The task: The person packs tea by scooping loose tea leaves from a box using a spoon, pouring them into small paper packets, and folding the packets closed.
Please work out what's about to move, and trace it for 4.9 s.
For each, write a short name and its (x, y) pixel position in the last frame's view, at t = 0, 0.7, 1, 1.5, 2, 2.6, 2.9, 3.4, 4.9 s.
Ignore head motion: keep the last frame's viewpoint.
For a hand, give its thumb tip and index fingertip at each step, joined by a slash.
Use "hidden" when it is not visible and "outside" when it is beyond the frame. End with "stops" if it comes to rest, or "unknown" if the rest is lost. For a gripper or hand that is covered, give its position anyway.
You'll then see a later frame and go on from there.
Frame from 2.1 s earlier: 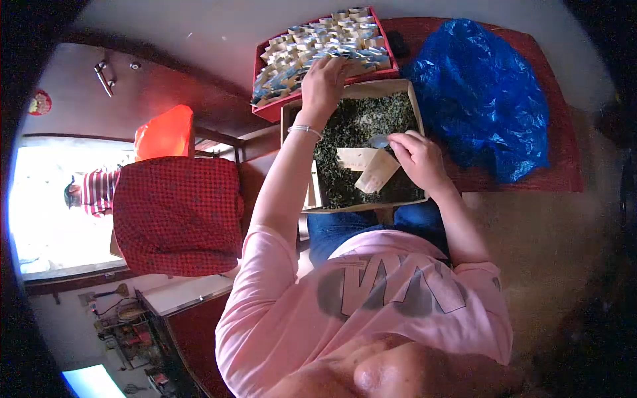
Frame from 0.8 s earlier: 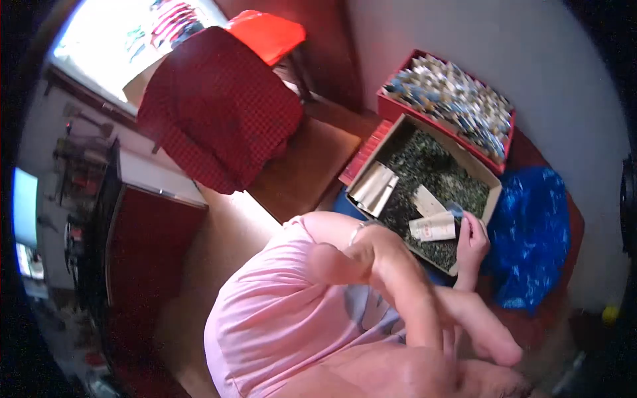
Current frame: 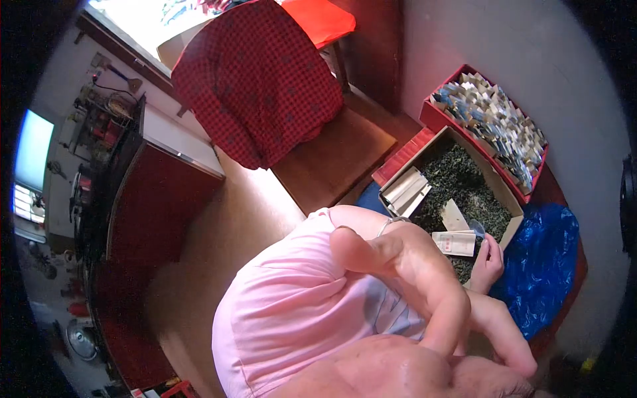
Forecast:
clear bluish plastic spoon: (479, 231) (482, 231) (484, 231) (490, 230) (468, 206) (494, 208) (502, 214) (491, 213) hidden
tan paper tea packet: (401, 187) (401, 187) (402, 188) (404, 191) (429, 180) (456, 168) (456, 179) (454, 183) (449, 188)
tan paper tea packet: (413, 197) (413, 197) (414, 199) (417, 201) (448, 197) (470, 194) stops
left hand: (497, 290)/(501, 336) (439, 280)/(441, 272) (450, 265)/(455, 253) (402, 194)/(417, 191) (426, 181)/(430, 172) (454, 178)/(455, 172) (453, 187)/(465, 181) (458, 203)/(464, 179) (449, 198)/(463, 172)
right hand: (487, 241)/(488, 235) (488, 242)/(487, 236) (490, 241)/(491, 234) (493, 242)/(497, 234) (475, 202)/(474, 200) (504, 210)/(499, 206) (513, 220)/(509, 213) (505, 223)/(500, 216) (455, 209)/(457, 199)

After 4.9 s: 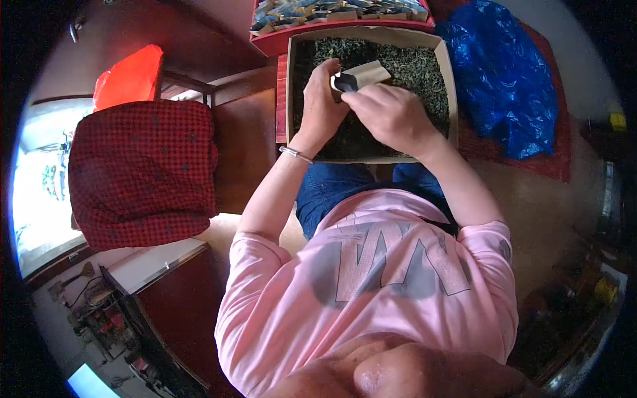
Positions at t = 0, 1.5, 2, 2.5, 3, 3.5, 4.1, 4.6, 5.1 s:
clear bluish plastic spoon: hidden hidden (377, 66) (404, 63) (414, 87) (414, 86) (419, 70) (395, 70) (398, 47)
tan paper tea packet: (342, 86) (338, 81) (340, 80) (331, 91) (270, 22) (277, 21) hidden hidden hidden
tan paper tea packet: (367, 76) (367, 76) (367, 76) (367, 76) (367, 76) (367, 76) (371, 71) (355, 53) (357, 58)
left hand: (352, 94)/(339, 60) (360, 95)/(337, 60) (361, 96)/(339, 59) (343, 105)/(343, 68) (257, 25)/(256, 18) (290, 33)/(282, 18) (365, 89)/(355, 64) (369, 73)/(352, 50) (369, 75)/(353, 45)
right hand: (362, 104)/(353, 94) (406, 79)/(406, 77) (403, 65)/(392, 57) (424, 74)/(418, 63) (433, 93)/(427, 85) (433, 91)/(427, 83) (431, 73)/(427, 66) (402, 63)/(397, 64) (419, 42)/(410, 39)

